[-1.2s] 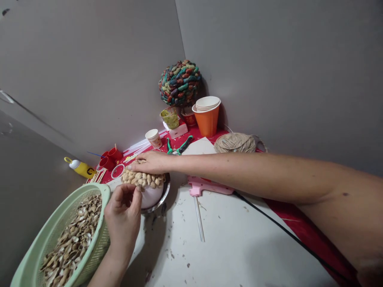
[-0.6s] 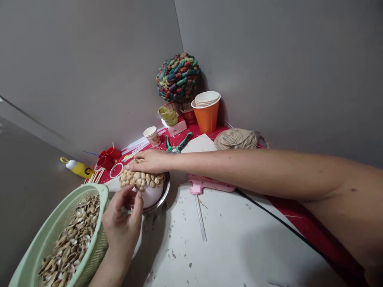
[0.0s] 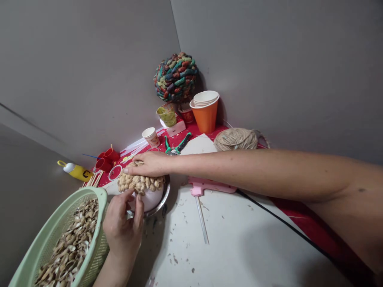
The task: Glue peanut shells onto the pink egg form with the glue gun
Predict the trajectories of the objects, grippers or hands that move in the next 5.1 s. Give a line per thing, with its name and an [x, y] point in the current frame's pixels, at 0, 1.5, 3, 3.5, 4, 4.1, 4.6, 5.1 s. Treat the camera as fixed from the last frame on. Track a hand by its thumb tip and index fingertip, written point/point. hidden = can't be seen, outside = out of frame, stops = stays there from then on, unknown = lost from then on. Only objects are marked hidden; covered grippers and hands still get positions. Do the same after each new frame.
pink egg form partly covered with peanut shells: [142, 188] [143, 189] [142, 183] [134, 195] [134, 195] [134, 195] [134, 195] [142, 182]
left hand: [138, 198]/[136, 193] [142, 206]/[106, 195] unknown
right hand: [123, 172]/[133, 166] [123, 173]/[134, 168] [120, 162]/[130, 165] [126, 202]/[118, 191] outside outside [127, 151]/[130, 150] [116, 153]/[125, 156]

